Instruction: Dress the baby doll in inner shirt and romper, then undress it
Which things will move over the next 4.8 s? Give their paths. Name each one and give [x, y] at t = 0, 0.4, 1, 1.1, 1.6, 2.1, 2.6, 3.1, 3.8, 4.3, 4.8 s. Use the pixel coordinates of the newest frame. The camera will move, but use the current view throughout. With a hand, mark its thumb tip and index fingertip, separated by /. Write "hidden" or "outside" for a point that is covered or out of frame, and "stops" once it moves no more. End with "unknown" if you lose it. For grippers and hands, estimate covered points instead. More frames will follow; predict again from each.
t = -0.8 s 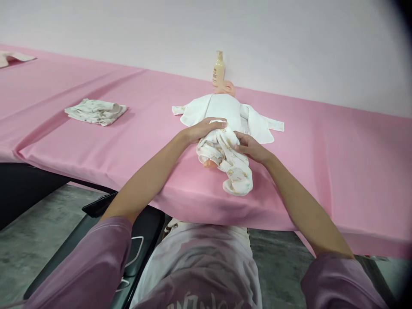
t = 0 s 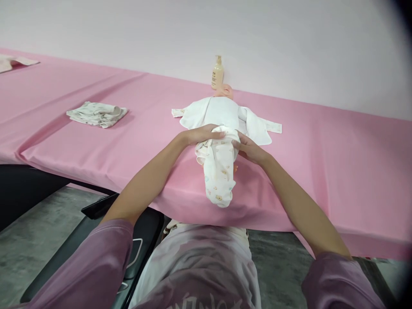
white patterned baby pants: [219, 160] [222, 158] [225, 155] [225, 154] [226, 152] [225, 149] [225, 148] [225, 149] [228, 154] [234, 165] [235, 163]
left hand: [229, 140]/[227, 141] [233, 138]/[232, 137] [228, 146]/[232, 138] [231, 142]/[233, 133] [228, 150]/[232, 144] [226, 154]/[228, 150] [227, 151]/[228, 148] [227, 152]/[229, 148] [231, 151]/[232, 147] [228, 163]/[231, 155] [225, 165]/[231, 154]
right hand: [228, 144]/[220, 136] [228, 144]/[221, 144] [231, 137]/[221, 142] [228, 147]/[223, 148] [231, 147]/[225, 144] [234, 137]/[226, 142] [238, 132]/[225, 138] [239, 142]/[229, 150] [227, 153]/[234, 151] [242, 166]/[245, 164] [244, 163]/[243, 166]

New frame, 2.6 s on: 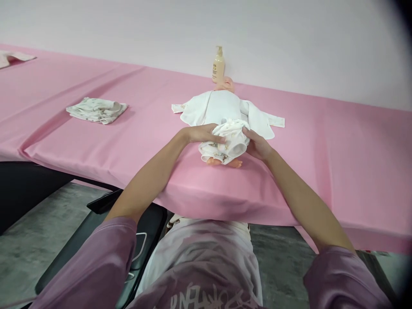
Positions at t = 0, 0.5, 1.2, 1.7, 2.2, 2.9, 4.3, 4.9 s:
white patterned baby pants: [227, 143] [227, 144] [229, 149] [236, 160] [237, 158] [233, 154] [224, 146] [224, 142]
left hand: [228, 146]/[230, 143] [229, 147]/[231, 143] [232, 146]/[234, 142] [230, 159]/[233, 150] [227, 160]/[233, 149] [236, 154]/[231, 139] [214, 129]/[205, 136] [215, 120]/[210, 134]
right hand: [240, 127]/[226, 132] [241, 137]/[231, 145] [229, 148]/[235, 146] [243, 161]/[247, 159] [245, 158]/[245, 161] [246, 152]/[241, 149] [233, 133]/[238, 135] [241, 121]/[246, 130]

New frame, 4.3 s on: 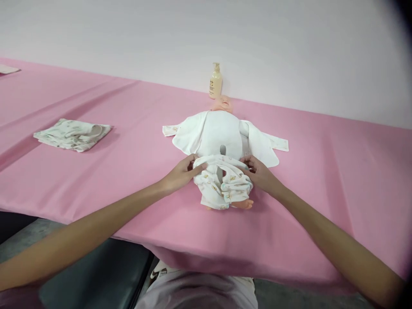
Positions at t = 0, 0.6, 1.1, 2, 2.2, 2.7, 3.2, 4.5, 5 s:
white patterned baby pants: [223, 182] [223, 180] [222, 179] [222, 182] [222, 176] [217, 175] [216, 162] stops
left hand: [211, 164]/[201, 168] [212, 155]/[207, 168] [217, 151]/[213, 163] [208, 156]/[196, 164] [209, 146]/[200, 156] [205, 147]/[198, 153] [205, 125]/[201, 132] [205, 128]/[210, 128] [207, 126]/[201, 132]
right hand: [234, 167]/[239, 165] [243, 153]/[249, 163] [226, 154]/[233, 161] [236, 156]/[243, 165] [240, 145]/[244, 156] [234, 145]/[238, 151] [236, 127]/[240, 135] [234, 120]/[230, 131] [229, 125]/[235, 132]

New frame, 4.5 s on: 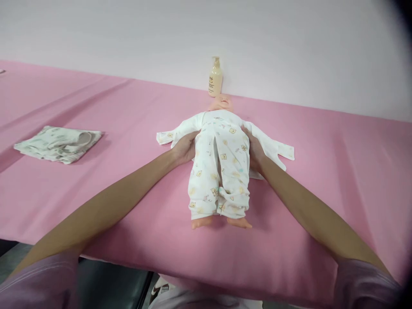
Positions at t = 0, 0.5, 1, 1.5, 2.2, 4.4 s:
white patterned baby pants: [221, 167] [221, 170] [220, 162] [221, 164] [221, 166] [226, 149]
left hand: [205, 133]/[211, 131] [208, 129]/[201, 136] [205, 118]/[202, 122] [204, 124]/[203, 129] [199, 140]/[200, 136] [215, 146]/[211, 144]
right hand: [239, 123]/[233, 134] [233, 129]/[239, 135] [230, 113]/[239, 118] [234, 124]/[239, 130] [236, 147]/[236, 141] [233, 140]/[236, 127]

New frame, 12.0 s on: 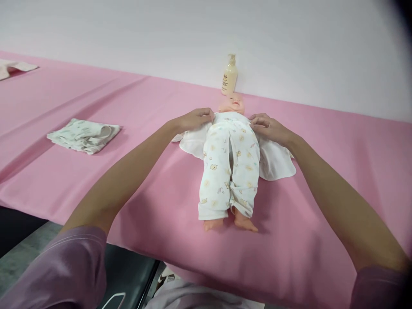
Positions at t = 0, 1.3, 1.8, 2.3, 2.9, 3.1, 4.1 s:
left hand: [216, 121]/[213, 124] [212, 121]/[209, 119] [205, 218]/[199, 206] [193, 229]/[188, 219] [229, 199]/[232, 194] [233, 211]/[235, 210] [234, 228]/[233, 226]
right hand: [246, 128]/[249, 129] [249, 129]/[253, 125] [230, 216]/[229, 219] [235, 233]/[237, 231] [238, 217]/[256, 217] [248, 210]/[260, 216] [260, 235]/[254, 221]

